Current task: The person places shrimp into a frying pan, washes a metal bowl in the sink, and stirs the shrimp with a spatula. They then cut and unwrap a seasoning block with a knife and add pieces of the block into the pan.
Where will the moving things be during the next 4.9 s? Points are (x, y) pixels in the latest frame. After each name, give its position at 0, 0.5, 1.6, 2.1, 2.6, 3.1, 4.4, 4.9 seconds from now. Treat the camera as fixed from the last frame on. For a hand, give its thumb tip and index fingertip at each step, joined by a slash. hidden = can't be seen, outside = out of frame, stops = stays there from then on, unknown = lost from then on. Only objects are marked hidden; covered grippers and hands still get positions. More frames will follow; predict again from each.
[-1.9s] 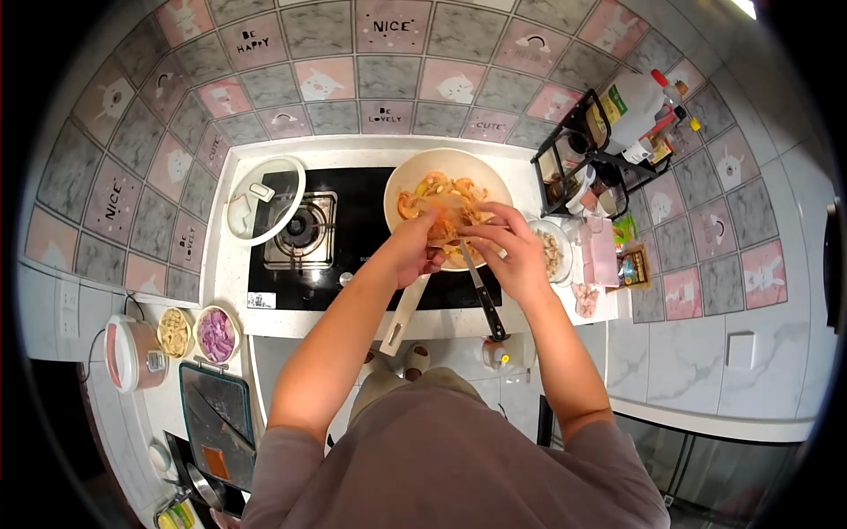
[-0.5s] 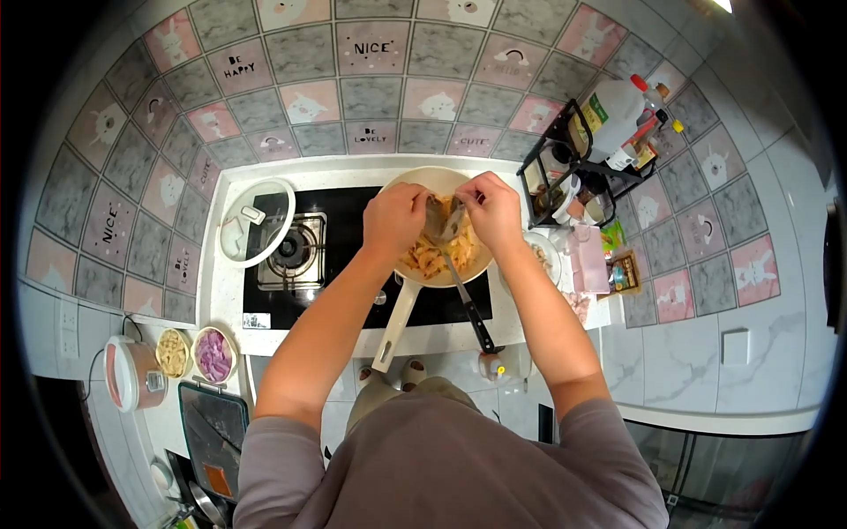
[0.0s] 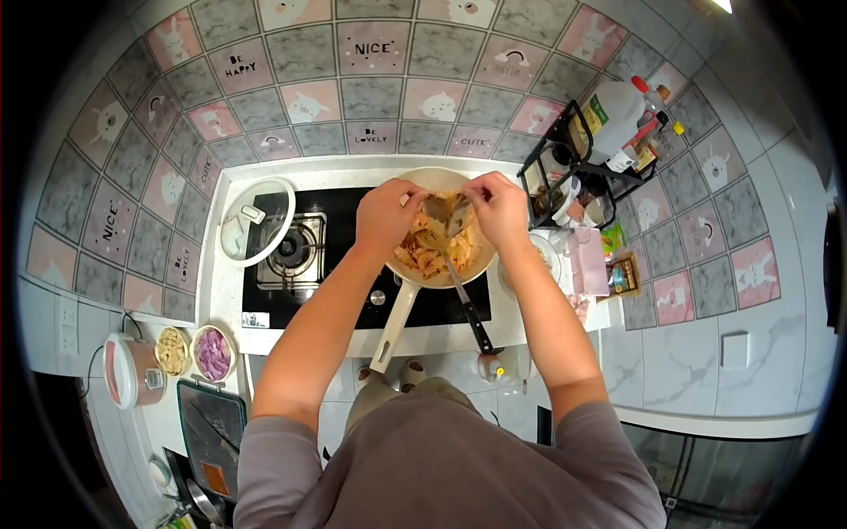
clear plastic spice packet: (445, 216) (442, 218) (448, 207) (448, 208) (451, 207) (459, 213) stops
left hand: (425, 193)/(421, 191) (429, 198)/(424, 193) (429, 190)/(424, 185) (430, 200)/(425, 194) (433, 192)/(434, 186) (447, 196)/(444, 189) stops
right hand: (469, 194)/(471, 188) (460, 191)/(461, 184) (468, 184)/(467, 177) (470, 187)/(470, 178) (466, 214)/(468, 171) (482, 204)/(483, 200) (481, 195)/(480, 192) (480, 196)/(479, 192)

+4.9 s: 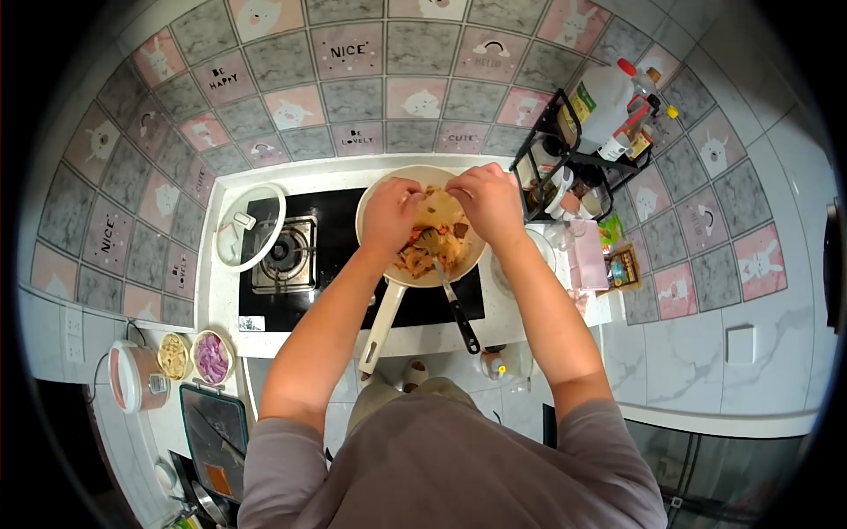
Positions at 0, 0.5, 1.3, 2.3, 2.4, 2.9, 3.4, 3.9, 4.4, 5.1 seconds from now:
clear plastic spice packet: (437, 210) (438, 208) (437, 211) (443, 213) (443, 223) (430, 208) (436, 212) (372, 182) (245, 474) outside
left hand: (423, 200)/(423, 192) (421, 200)/(420, 192) (430, 196)/(429, 183) (429, 202)/(423, 200) (427, 194)/(421, 190) (414, 206)/(408, 196) (419, 200)/(422, 192) (355, 193)/(362, 192) (248, 485)/(250, 479) outside
right hand: (456, 192)/(455, 188) (456, 188)/(452, 185) (462, 203)/(459, 195) (459, 192)/(457, 192) (455, 191)/(456, 191) (446, 191)/(444, 179) (450, 196)/(453, 187) (483, 187)/(489, 149) (296, 454)/(283, 447) outside

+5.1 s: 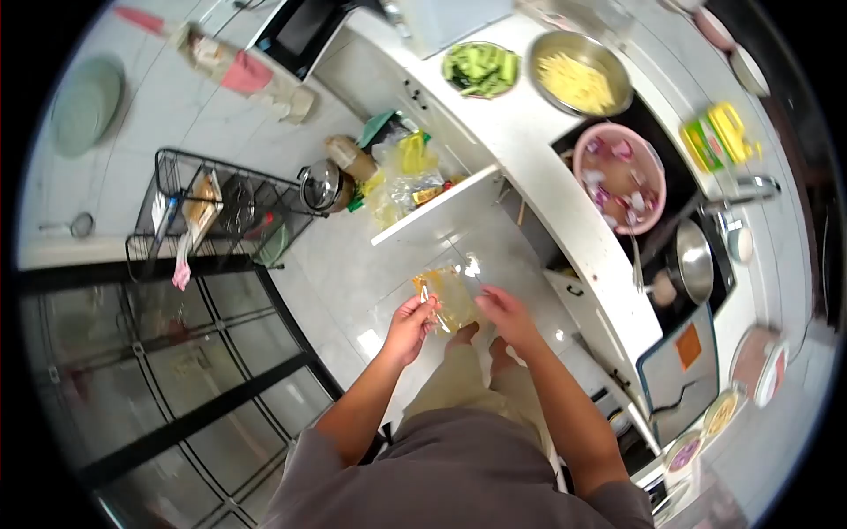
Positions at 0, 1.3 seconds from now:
left hand: (429, 299)/(436, 296) (502, 332)/(512, 332)
right hand: (484, 300)/(484, 288) (563, 407)/(576, 400)

